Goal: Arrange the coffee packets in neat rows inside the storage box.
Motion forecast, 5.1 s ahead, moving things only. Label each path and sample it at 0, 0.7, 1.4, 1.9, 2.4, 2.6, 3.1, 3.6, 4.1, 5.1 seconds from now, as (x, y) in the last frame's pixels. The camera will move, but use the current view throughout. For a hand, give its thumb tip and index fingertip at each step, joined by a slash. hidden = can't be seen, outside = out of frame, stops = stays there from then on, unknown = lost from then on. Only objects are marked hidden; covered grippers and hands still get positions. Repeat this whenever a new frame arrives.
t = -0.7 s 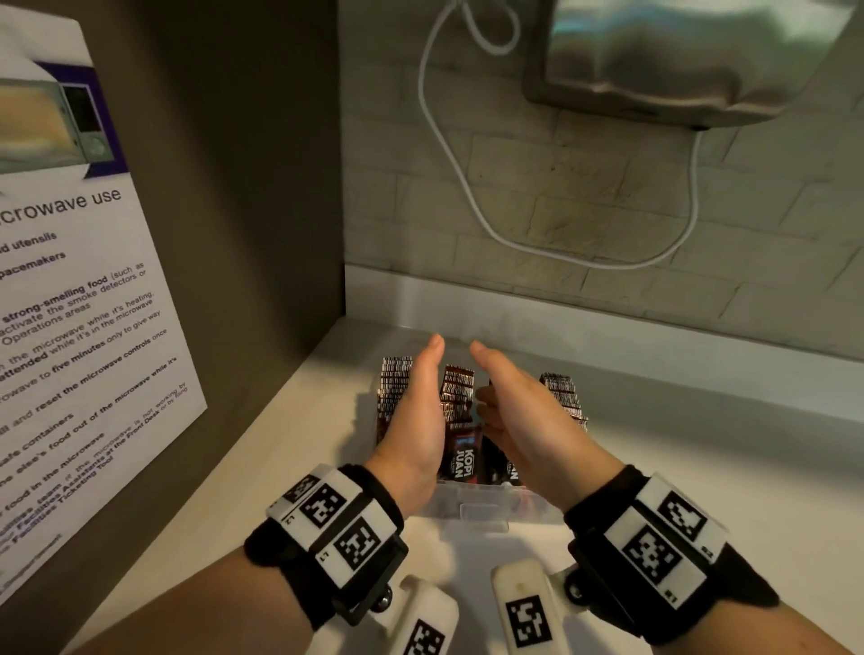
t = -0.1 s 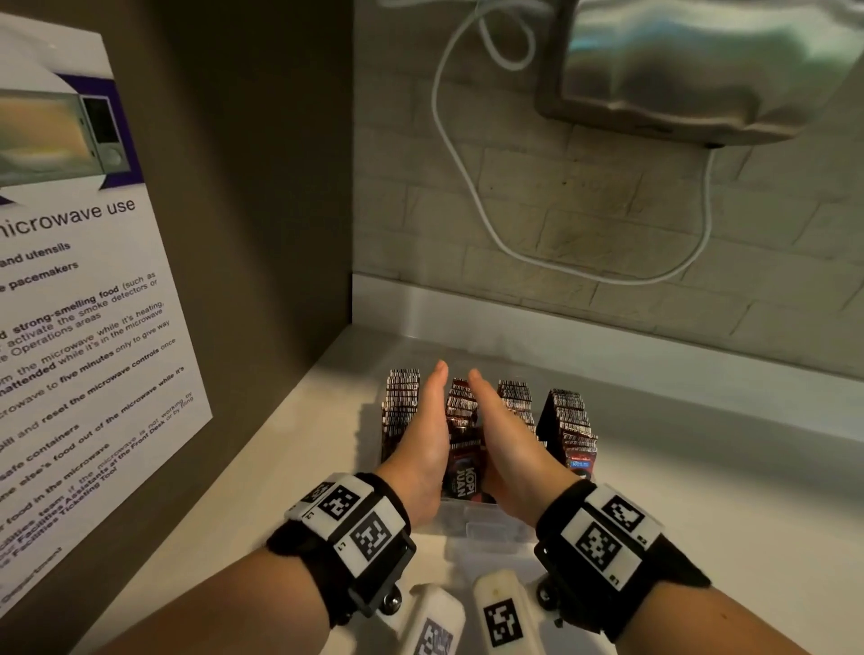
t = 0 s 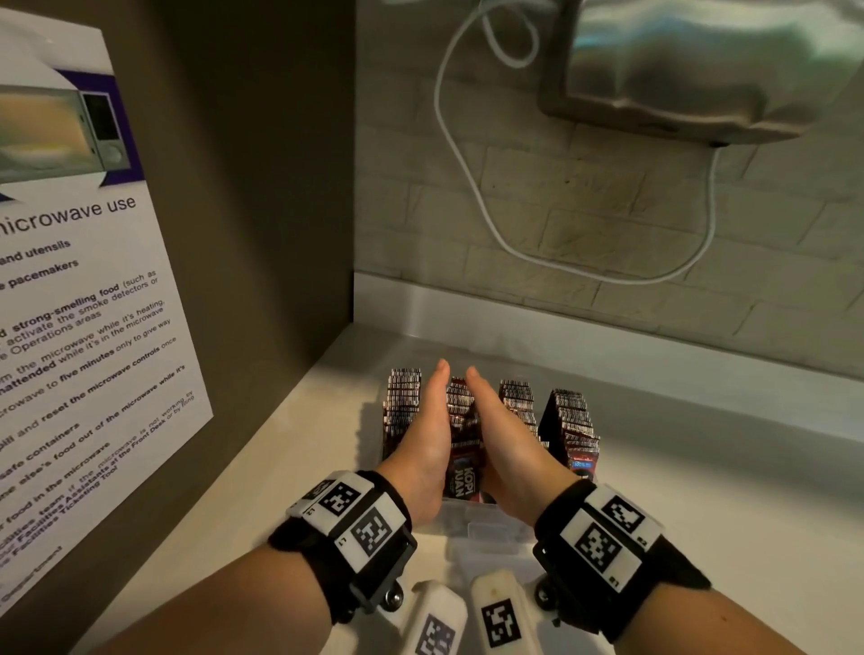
row of dark coffee packets: (401, 406) (401, 406) (409, 431) (409, 430) (398, 416) (399, 415) (402, 419) (404, 428) (408, 420) (408, 420)
row of dark coffee packets: (463, 435) (461, 440) (457, 439) (447, 488) (447, 488) (447, 488) (447, 488) (447, 488) (464, 421) (468, 430)
left hand: (457, 355)/(475, 390) (458, 343)/(468, 328) (410, 449)/(425, 424) (403, 446)/(422, 422) (413, 473)/(406, 418) (411, 467)/(421, 420) (417, 462)/(399, 399) (409, 488)/(390, 396) (502, 415)/(463, 381) (459, 374)/(490, 423)
right hand: (456, 367)/(442, 392) (497, 377)/(484, 364) (470, 457)/(473, 452) (432, 420)/(434, 419) (415, 440)/(416, 438) (409, 435)/(403, 431) (417, 455)/(410, 399) (429, 434)/(445, 358) (501, 445)/(491, 389) (482, 468)/(473, 465)

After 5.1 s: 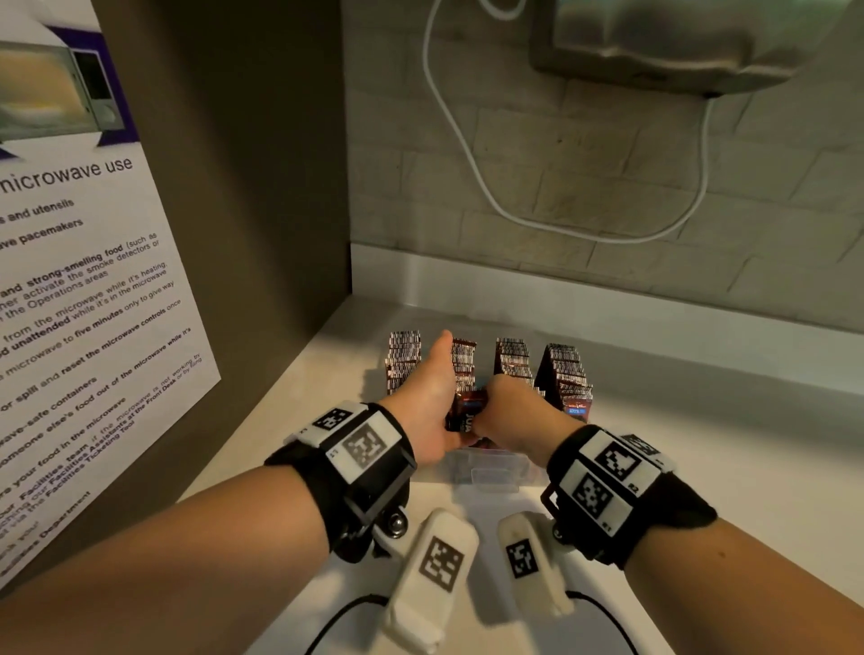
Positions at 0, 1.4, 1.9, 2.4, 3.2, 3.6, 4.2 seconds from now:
row of dark coffee packets: (512, 361) (512, 361) (512, 361) (526, 397) (525, 385) stops
left hand: (455, 331)/(486, 378) (469, 320)/(467, 365) (460, 311)/(441, 336) (513, 302)/(530, 329) (519, 311)/(539, 357) (522, 311)/(531, 361) (525, 312)/(517, 354)
right hand: (480, 421)/(472, 420) (452, 430)/(457, 400) (458, 412)/(476, 362) (541, 379)/(541, 331) (520, 404)/(532, 342) (522, 423)/(522, 392) (500, 411)/(517, 376)

